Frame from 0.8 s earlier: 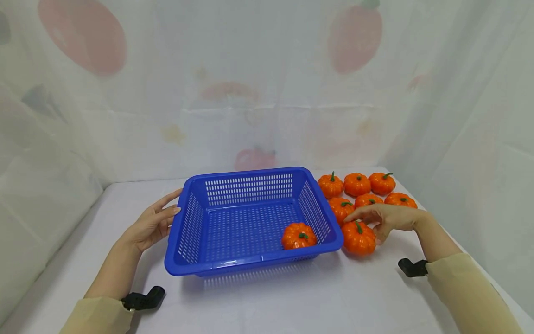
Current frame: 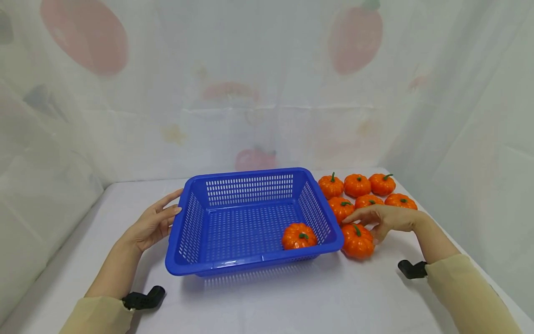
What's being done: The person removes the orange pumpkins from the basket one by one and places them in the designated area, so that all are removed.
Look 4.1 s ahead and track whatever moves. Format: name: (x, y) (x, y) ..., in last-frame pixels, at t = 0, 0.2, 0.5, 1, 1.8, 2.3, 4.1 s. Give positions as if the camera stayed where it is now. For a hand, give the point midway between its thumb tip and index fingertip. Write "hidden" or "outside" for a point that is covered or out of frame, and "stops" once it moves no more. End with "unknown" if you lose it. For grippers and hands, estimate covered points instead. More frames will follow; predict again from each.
right hand: (354, 233) (353, 231) (354, 226) (348, 210) (320, 206) (297, 223) (279, 240)

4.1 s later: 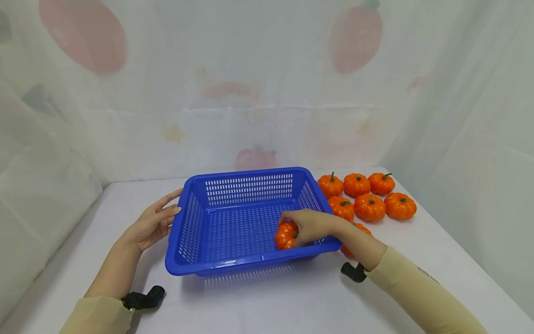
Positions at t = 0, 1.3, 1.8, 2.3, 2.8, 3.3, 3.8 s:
small orange pumpkin: (291, 237) (327, 202) (352, 206) (376, 209) (392, 228) (390, 237) (391, 236)
right hand: (278, 240) (318, 200) (346, 201) (371, 204) (390, 225) (388, 232) (392, 230)

